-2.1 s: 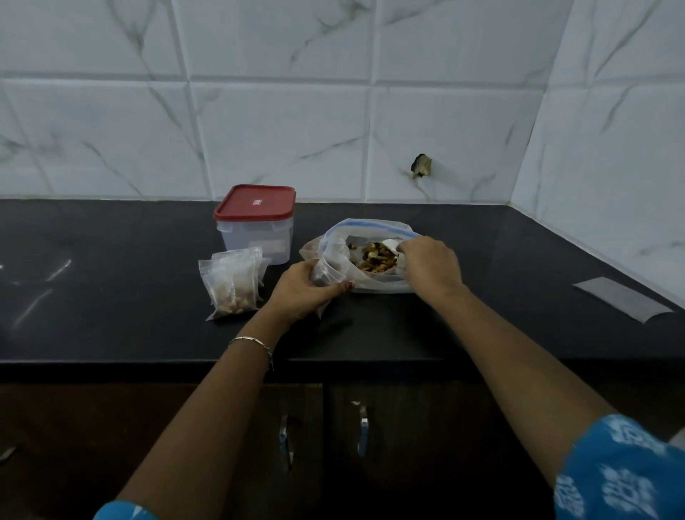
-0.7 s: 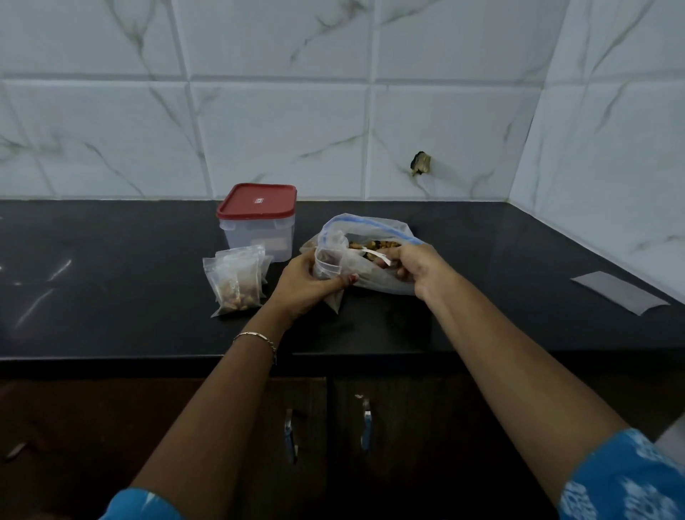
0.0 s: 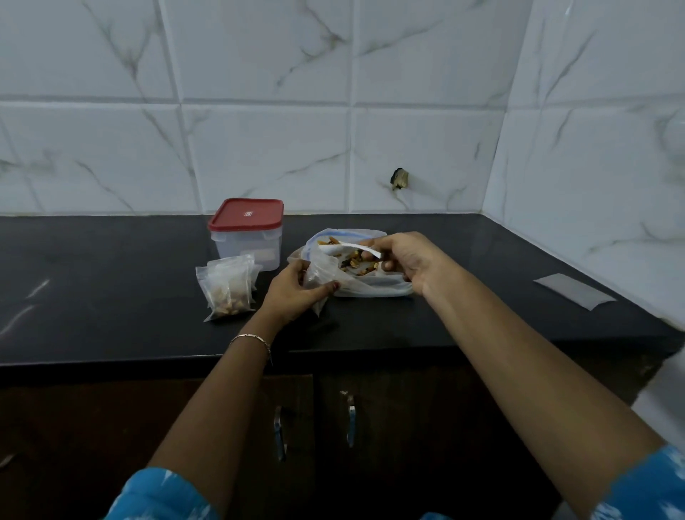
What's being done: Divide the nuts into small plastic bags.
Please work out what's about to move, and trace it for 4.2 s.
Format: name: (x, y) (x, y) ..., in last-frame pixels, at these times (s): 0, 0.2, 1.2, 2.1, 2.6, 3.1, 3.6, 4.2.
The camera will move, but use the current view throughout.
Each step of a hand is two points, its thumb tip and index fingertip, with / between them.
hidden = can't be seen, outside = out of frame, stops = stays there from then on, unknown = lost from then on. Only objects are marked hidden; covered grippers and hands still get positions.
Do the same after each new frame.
white plastic measuring spoon: (349, 247) (345, 255) (338, 241) (468, 282) stops
left hand: (336, 285)/(318, 265) (335, 282)/(318, 264) (333, 278)/(312, 259) (328, 302)/(314, 272) (322, 289)/(321, 274) (334, 301)/(318, 269) (330, 295)/(315, 270) (308, 266)/(309, 269)
right hand: (371, 252)/(359, 251) (367, 261)/(353, 257) (365, 248)/(349, 235) (482, 290)/(477, 282) (336, 274)/(345, 256) (333, 254)/(333, 259) (335, 260)/(337, 260) (342, 261)/(342, 264)

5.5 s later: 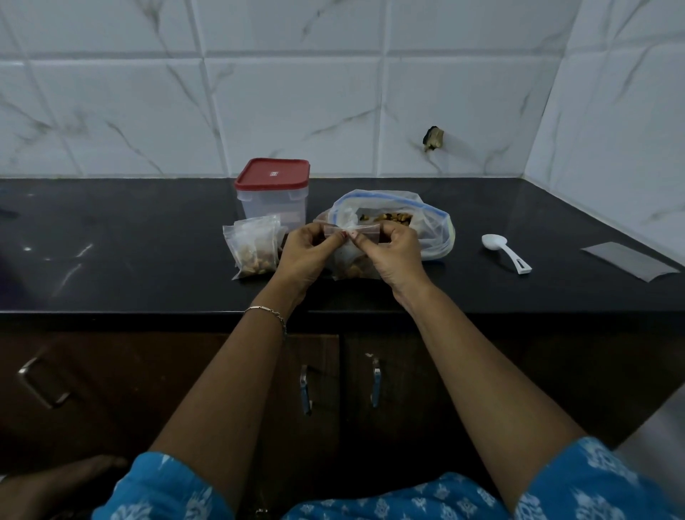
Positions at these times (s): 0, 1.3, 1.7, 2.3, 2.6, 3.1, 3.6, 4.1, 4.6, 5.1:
small clear zip bag: (352, 252) (271, 248) (267, 245) (271, 255) stops
small clear zip bag: (630, 261) (630, 261) (630, 261) (630, 261) (630, 261) (618, 258) (591, 225) (436, 222) (375, 240) (374, 245)
left hand: (343, 233)/(345, 236) (253, 231)/(247, 236) (269, 244)/(231, 223) (429, 227)/(421, 222) (518, 255)/(517, 248) (521, 244)/(515, 241) (525, 252)/(518, 241) (441, 245)/(427, 231) (363, 244)/(367, 247) (361, 246)/(360, 248)
right hand: (352, 232)/(356, 229) (272, 246)/(294, 225) (276, 264)/(283, 243) (475, 243)/(481, 230) (615, 268)/(626, 250) (635, 269)/(640, 266) (612, 239)/(613, 247) (446, 225)/(437, 228) (369, 257)/(372, 250) (391, 256)/(388, 248)

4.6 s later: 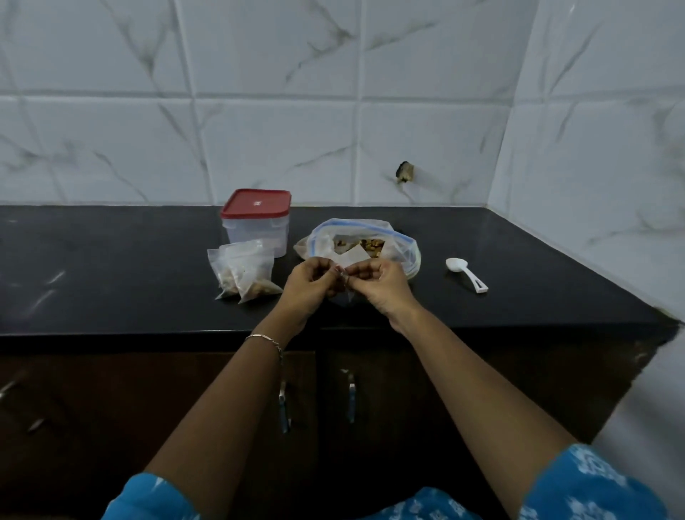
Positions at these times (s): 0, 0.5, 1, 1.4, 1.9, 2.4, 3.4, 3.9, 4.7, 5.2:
white plastic measuring spoon: (467, 272) (467, 272) (467, 272) (467, 272) (467, 272) (467, 272) (373, 248) hidden hidden hidden
small clear zip bag: (349, 264) (348, 268) (339, 253) (343, 259) (347, 277) (328, 262) (305, 252) (318, 259) stops
left hand: (338, 268)/(341, 270) (336, 269)/(336, 271) (332, 259)/(335, 264) (362, 280)/(327, 229) (363, 285)/(351, 254) (348, 264)/(326, 246) (325, 246)/(314, 242) (329, 251)/(319, 244) stops
right hand: (343, 279)/(346, 272) (363, 278)/(360, 270) (357, 252)/(354, 240) (356, 259)/(344, 252) (354, 274)/(342, 272) (434, 271)/(437, 257) (382, 248)/(378, 242) (345, 241)/(344, 240) (366, 256)/(343, 253) (357, 251)/(342, 251)

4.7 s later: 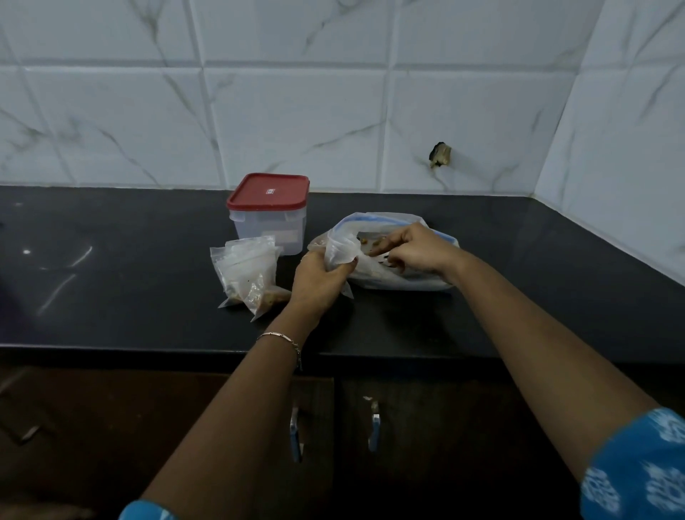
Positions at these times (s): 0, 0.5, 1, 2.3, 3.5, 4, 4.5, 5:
white plastic measuring spoon: hidden hidden hidden (371, 266) (410, 261) (407, 250) (404, 241) (389, 251)
left hand: (354, 256)/(345, 248) (353, 253)/(345, 244) (361, 253)/(354, 237) (374, 263)/(347, 251) (368, 258)/(344, 246) stops
right hand: (396, 259)/(369, 256) (385, 253)/(367, 252) (379, 254)/(375, 252) (384, 245)/(373, 244) (429, 246)/(413, 243) (408, 251)/(409, 246) (411, 244)/(398, 234) (412, 249)/(398, 244)

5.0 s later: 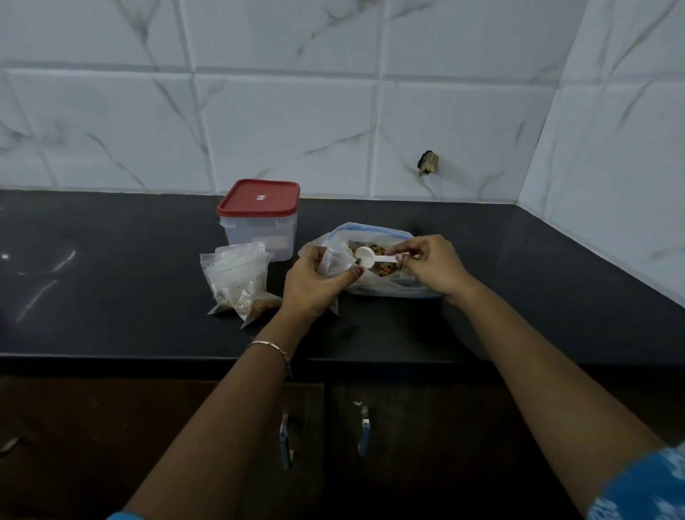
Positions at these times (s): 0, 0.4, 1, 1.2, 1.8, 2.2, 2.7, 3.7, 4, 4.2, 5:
white plastic measuring spoon: (378, 258) (396, 258) (397, 263) (400, 266) (398, 261) (396, 267) (375, 276) (384, 253) (381, 253) (370, 260) (350, 253)
left hand: (360, 268)/(336, 249) (358, 268)/(338, 250) (359, 270)/(335, 250) (359, 269)/(336, 249) (357, 282)/(336, 257) (358, 284)/(337, 260) (358, 282)/(340, 263) (365, 282)/(341, 260) (364, 282)/(335, 255) (363, 283)/(339, 257) (355, 273)/(325, 253)
right hand: (401, 255)/(387, 250) (405, 253)/(391, 246) (413, 251)/(399, 251) (414, 253)/(401, 251) (413, 258)/(400, 250) (417, 258)/(398, 257) (398, 280)/(373, 269) (405, 259)/(393, 263) (405, 259)/(389, 254) (400, 264)/(376, 254) (381, 257)/(371, 246)

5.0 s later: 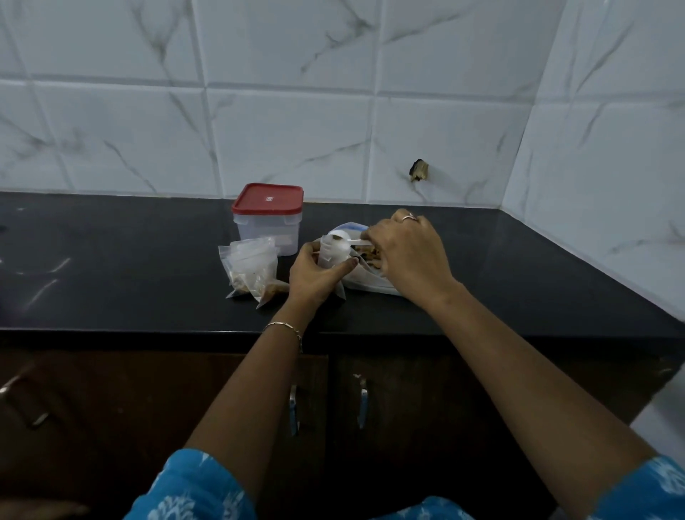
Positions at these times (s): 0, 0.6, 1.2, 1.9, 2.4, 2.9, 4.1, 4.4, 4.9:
white plastic measuring spoon: (352, 241) (345, 247) (362, 231) (425, 275) (421, 260) (426, 265) stops
small clear zip bag: (335, 262) (334, 262) (335, 262) (338, 264) (345, 264) (345, 267) (358, 269) stops
left hand: (355, 262)/(328, 246) (354, 264)/(329, 247) (355, 264)/(325, 244) (354, 261)/(330, 246) (365, 265)/(330, 243) (345, 256)/(333, 243) (334, 248)/(337, 250) (333, 246)/(336, 246) (346, 251)/(343, 249)
right hand: (378, 246)/(369, 237) (382, 259)/(365, 250) (388, 236)/(373, 230) (422, 284)/(423, 269) (413, 272)/(420, 255) (379, 257)/(381, 255) (382, 242)/(380, 244) (382, 241)/(379, 244) (376, 243)/(374, 242)

